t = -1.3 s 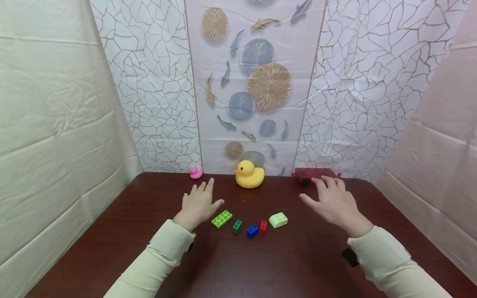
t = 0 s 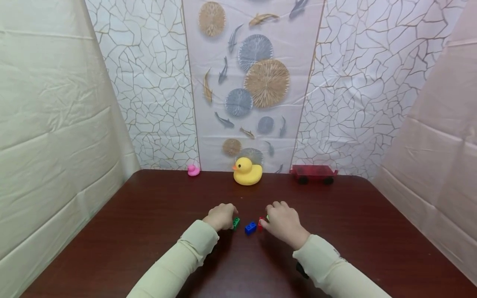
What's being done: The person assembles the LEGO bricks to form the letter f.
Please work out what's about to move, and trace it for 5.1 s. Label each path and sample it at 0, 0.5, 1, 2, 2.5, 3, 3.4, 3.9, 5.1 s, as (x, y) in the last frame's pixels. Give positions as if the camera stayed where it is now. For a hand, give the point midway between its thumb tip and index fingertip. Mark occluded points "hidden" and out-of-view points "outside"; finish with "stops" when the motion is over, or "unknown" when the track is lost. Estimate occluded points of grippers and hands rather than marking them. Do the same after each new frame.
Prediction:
blue LEGO brick: (250, 228) (250, 228) (248, 227) (246, 221) (242, 219) (238, 220) stops
right hand: (269, 218) (258, 226) (255, 229) (251, 224) (245, 222) (241, 220) (241, 220) (241, 221) (238, 223)

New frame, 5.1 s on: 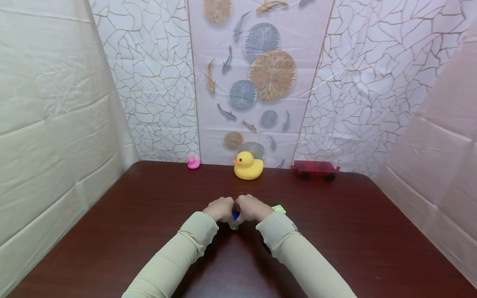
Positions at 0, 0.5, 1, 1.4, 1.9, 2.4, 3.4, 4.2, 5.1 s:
dark green LEGO brick: (236, 228) (237, 227) (237, 228) (235, 229) (221, 235) (216, 236) (223, 235) (233, 231) (233, 231)
blue LEGO brick: (236, 216) (236, 217) (237, 217) (233, 220) (220, 224) (215, 226) (223, 225) (233, 221) (233, 221)
lime green flat LEGO plate: hidden hidden hidden hidden (221, 208) (221, 208) (233, 219) (242, 219) (244, 214)
left hand: (240, 222) (240, 222) (239, 223) (236, 223) (223, 227) (218, 229) (225, 228) (234, 224) (235, 224)
right hand: (239, 219) (240, 220) (241, 218) (246, 213) (242, 215) (232, 211) (245, 218) (250, 221) (252, 216)

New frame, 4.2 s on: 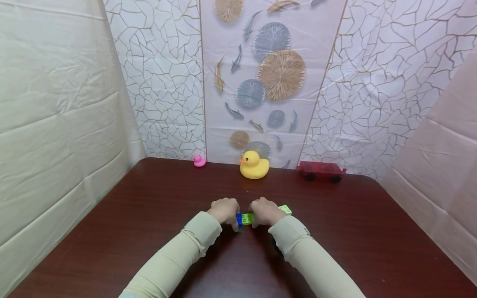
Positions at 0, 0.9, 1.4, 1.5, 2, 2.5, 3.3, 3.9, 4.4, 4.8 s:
right hand: (257, 220) (258, 215) (253, 216) (253, 216) (248, 217) (246, 218) (247, 217) (248, 214) (268, 207) (272, 209)

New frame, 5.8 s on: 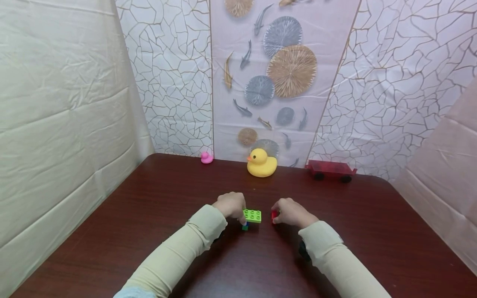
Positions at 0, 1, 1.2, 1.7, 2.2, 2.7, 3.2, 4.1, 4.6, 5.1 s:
red LEGO brick: (274, 216) (272, 210) (270, 209) (264, 207) (256, 207) (248, 207) (246, 208) (245, 209) stops
right hand: (276, 216) (274, 211) (273, 210) (267, 209) (259, 208) (251, 209) (248, 210) (249, 211) (249, 213) (267, 203)

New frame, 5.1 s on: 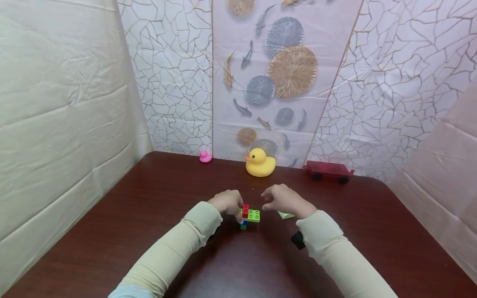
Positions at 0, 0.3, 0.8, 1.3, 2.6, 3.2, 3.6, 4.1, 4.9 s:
pale green curved LEGO brick: (285, 214) (285, 214) (285, 214) (285, 214) (271, 216) (268, 218) (267, 213) (263, 208) (250, 207)
right hand: (266, 202) (272, 202) (281, 200) (290, 204) (274, 215) (274, 216) (273, 211) (268, 206) (258, 205)

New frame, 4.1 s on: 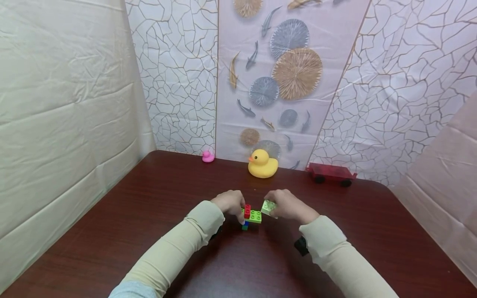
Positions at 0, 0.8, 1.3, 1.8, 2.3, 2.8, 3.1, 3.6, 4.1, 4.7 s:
dark green LEGO brick: (244, 228) (245, 228) (245, 228) (244, 228) (244, 227) (244, 227) (244, 227) (245, 227) (245, 227) (255, 226)
blue LEGO brick: (246, 223) (246, 224) (246, 224) (246, 223) (246, 223) (245, 223) (245, 223) (245, 223) (246, 223) (255, 219)
red LEGO brick: (247, 212) (247, 212) (247, 214) (247, 216) (247, 215) (248, 215) (248, 215) (249, 215) (248, 216) (257, 208)
pale green curved LEGO brick: (269, 208) (258, 206) (253, 204) (251, 207) (251, 207) (252, 207) (253, 207) (254, 208) (254, 207) (263, 199)
right hand: (271, 207) (260, 206) (256, 205) (254, 206) (254, 207) (254, 206) (255, 206) (262, 215) (261, 217) (271, 215)

